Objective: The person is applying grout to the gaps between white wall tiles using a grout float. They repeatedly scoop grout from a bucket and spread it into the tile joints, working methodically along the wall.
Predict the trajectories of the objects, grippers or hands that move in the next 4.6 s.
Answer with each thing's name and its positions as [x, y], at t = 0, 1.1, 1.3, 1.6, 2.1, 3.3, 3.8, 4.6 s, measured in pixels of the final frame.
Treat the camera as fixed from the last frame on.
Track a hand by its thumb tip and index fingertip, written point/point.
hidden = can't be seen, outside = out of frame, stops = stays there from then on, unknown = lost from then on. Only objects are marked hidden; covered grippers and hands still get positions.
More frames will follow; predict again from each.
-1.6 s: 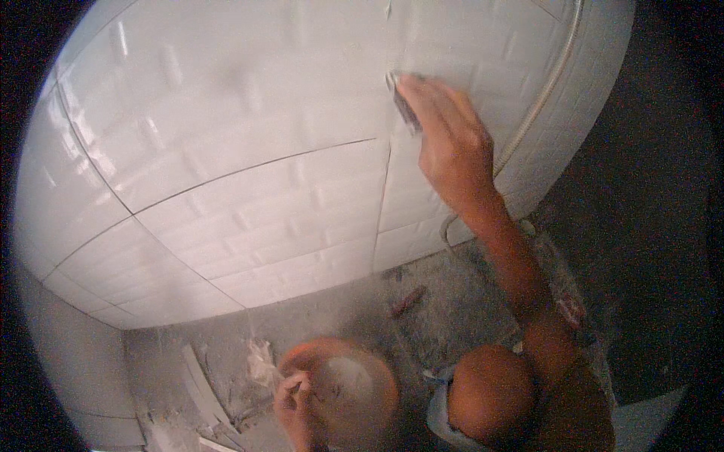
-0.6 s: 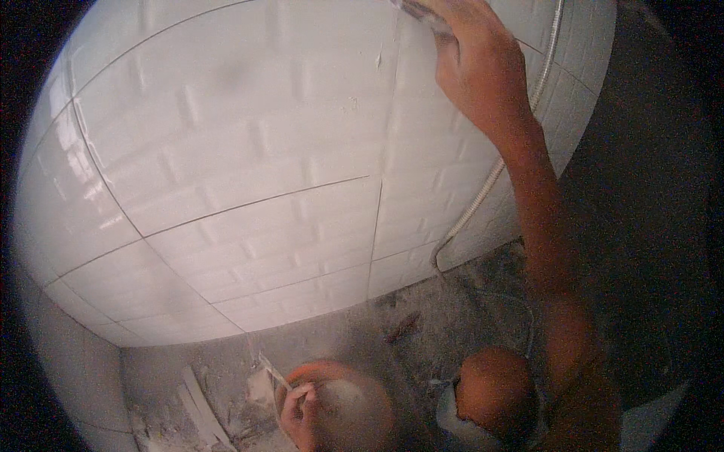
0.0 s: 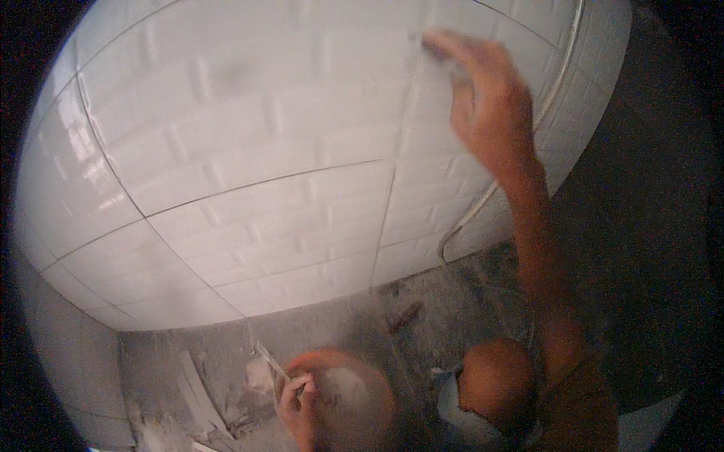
small black-and-white rubber grout float: [439, 52] [395, 56] [359, 114] [419, 17] [384, 18] [380, 21] [334, 157] [327, 158]
metal putty knife with wooden handle: [281, 372] [269, 365] [265, 361] [272, 364] [267, 360] [263, 355] stops
left hand: [310, 384]/[309, 379] [291, 378]/[291, 374] [290, 376]/[291, 371] [291, 377]/[292, 373] [285, 374]/[287, 370] [282, 368]/[282, 364] [281, 363]/[282, 359] [280, 361]/[282, 357]
right hand: [468, 86]/[435, 44] [414, 94]/[381, 46] [393, 129]/[361, 91] [435, 56]/[406, 15] [400, 52]/[364, 16] [386, 56]/[355, 21] [358, 158]/[332, 134] [338, 177]/[319, 161]

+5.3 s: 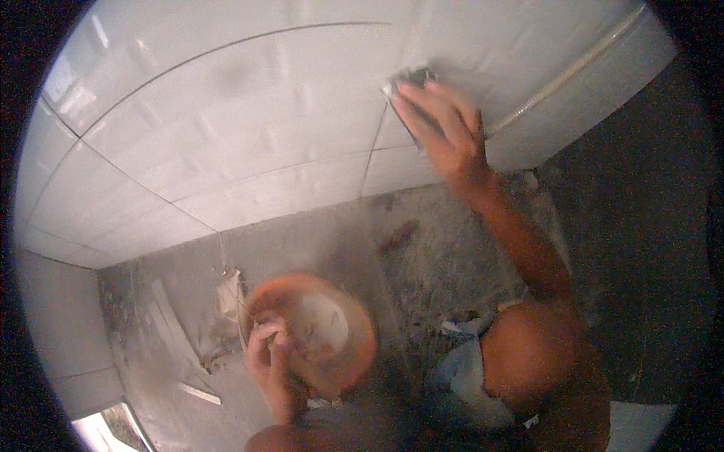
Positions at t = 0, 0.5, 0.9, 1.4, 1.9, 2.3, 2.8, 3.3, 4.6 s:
small black-and-white rubber grout float: [412, 99] [401, 111] [384, 142] [362, 131] [374, 142] [401, 46] [393, 101] [366, 134] [434, 38]
metal putty knife with wooden handle: [257, 323] [258, 314] [250, 317] [248, 310] [243, 312] [246, 304] [242, 310] [239, 309] [265, 298]
left hand: [284, 331]/[280, 323] [288, 332]/[288, 327] [284, 336]/[280, 329] [282, 330]/[281, 325] [277, 332]/[277, 326] [278, 328]/[279, 322] [273, 334]/[270, 327] [276, 328]/[276, 323] [294, 319]/[294, 313]
right hand: [413, 117]/[391, 93] [402, 132]/[381, 117] [391, 160]/[366, 152] [384, 160]/[356, 151] [393, 162]/[367, 155] [412, 73]/[389, 40] [395, 108]/[375, 85] [382, 150]/[359, 139] [440, 56]/[418, 24]

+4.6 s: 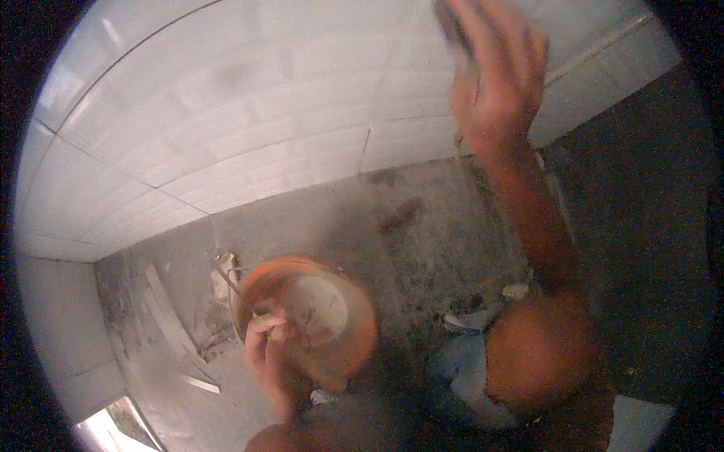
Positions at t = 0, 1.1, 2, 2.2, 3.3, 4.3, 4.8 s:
small black-and-white rubber grout float: [454, 32] [404, 129] [398, 180] [410, 178] [436, 191] [476, 205] [516, 193]
metal putty knife with wooden handle: [249, 305] [225, 327] [329, 300] [367, 290] [417, 283] [435, 304] [391, 292]
left hand: [277, 328]/[277, 322] [257, 345]/[257, 336] [339, 315]/[309, 285] [372, 307]/[357, 272] [415, 292]/[425, 270] [431, 311]/[445, 291] [394, 301]/[400, 277]
right hand: [459, 54]/[436, 14] [411, 148]/[386, 125] [413, 180]/[399, 169] [426, 195]/[412, 172] [449, 211]/[438, 185] [504, 210]/[480, 194] [528, 193]/[509, 173]

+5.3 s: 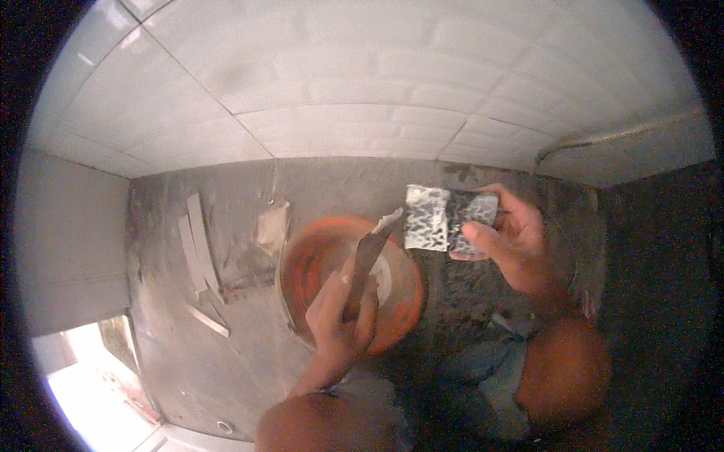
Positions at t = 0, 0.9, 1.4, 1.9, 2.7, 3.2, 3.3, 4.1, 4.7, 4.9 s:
small black-and-white rubber grout float: [450, 219] [426, 221] [445, 181] [454, 125] [469, 130] [475, 125] [493, 108] [473, 157] [460, 140] [482, 139]
metal putty knife with wooden handle: [363, 266] [370, 243] [339, 238] [341, 234] [346, 256] [353, 263] [349, 264] [338, 264] [300, 272] [303, 275]
left hand: [368, 278]/[357, 250] [353, 272]/[360, 242] [338, 266]/[336, 238] [343, 255]/[339, 227] [351, 273]/[344, 252] [357, 280]/[352, 261] [355, 282]/[349, 263] [347, 282]/[337, 265] [321, 288]/[309, 276] [323, 290]/[306, 276]
right hand: [468, 226]/[464, 200] [437, 235]/[442, 205] [467, 187]/[448, 173] [463, 136]/[453, 129] [473, 147]/[459, 140] [476, 136]/[473, 123] [496, 125]/[488, 110] [472, 163]/[471, 156] [465, 164]/[466, 138] [479, 162]/[484, 135]

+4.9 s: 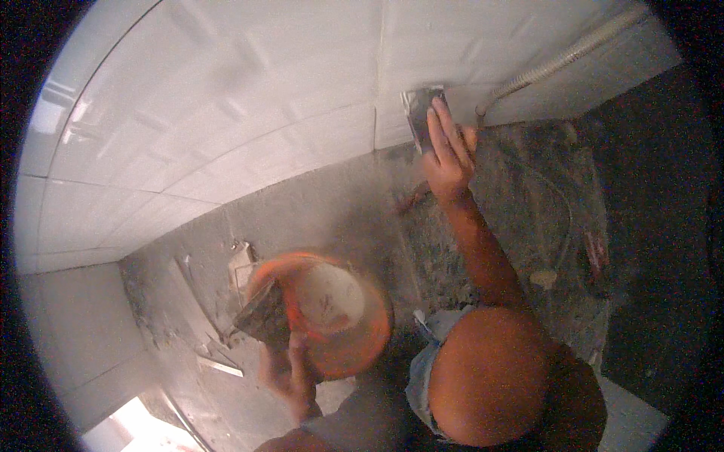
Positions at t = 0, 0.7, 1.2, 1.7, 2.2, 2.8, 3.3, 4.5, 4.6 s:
small black-and-white rubber grout float: [425, 118] [421, 134] [442, 121] [397, 116] [421, 115] [424, 108] [375, 119] [418, 113] [430, 111]
metal putty knife with wooden handle: [271, 324] [276, 312] [270, 304] [271, 308] [278, 306] [274, 312] [284, 315] [272, 320] [272, 320]
left hand: [293, 335]/[276, 323] [296, 320]/[285, 312] [294, 315]/[281, 305] [293, 322]/[280, 309] [297, 316]/[286, 306] [297, 325]/[286, 313] [306, 325]/[297, 318] [295, 331]/[283, 320] [296, 332]/[284, 321]
right hand: [431, 143]/[425, 114] [433, 154]/[428, 127] [434, 135]/[442, 120] [393, 129]/[405, 109] [409, 126]/[421, 117] [401, 123]/[413, 111] [365, 137]/[381, 108] [400, 127]/[409, 118] [402, 126]/[410, 119]

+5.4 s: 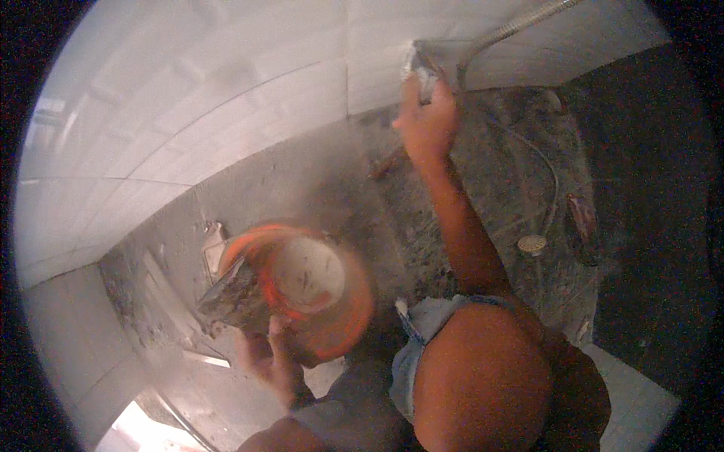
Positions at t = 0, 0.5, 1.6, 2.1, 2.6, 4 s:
small black-and-white rubber grout float: [422, 70] [426, 73] [399, 86] [404, 4] [389, 46] outside
metal putty knife with wooden handle: [242, 305] [243, 311] [272, 324] [264, 323] [260, 306] [257, 304]
left hand: [271, 319]/[254, 307] [271, 326]/[256, 314] [298, 337]/[284, 325] [292, 335]/[278, 322] [283, 320]/[272, 307] [275, 322]/[274, 311]
right hand: [401, 78]/[411, 77] [395, 91]/[408, 78] [410, 123]/[389, 77] [435, 49]/outside [402, 89]/[377, 41] [399, 23]/outside

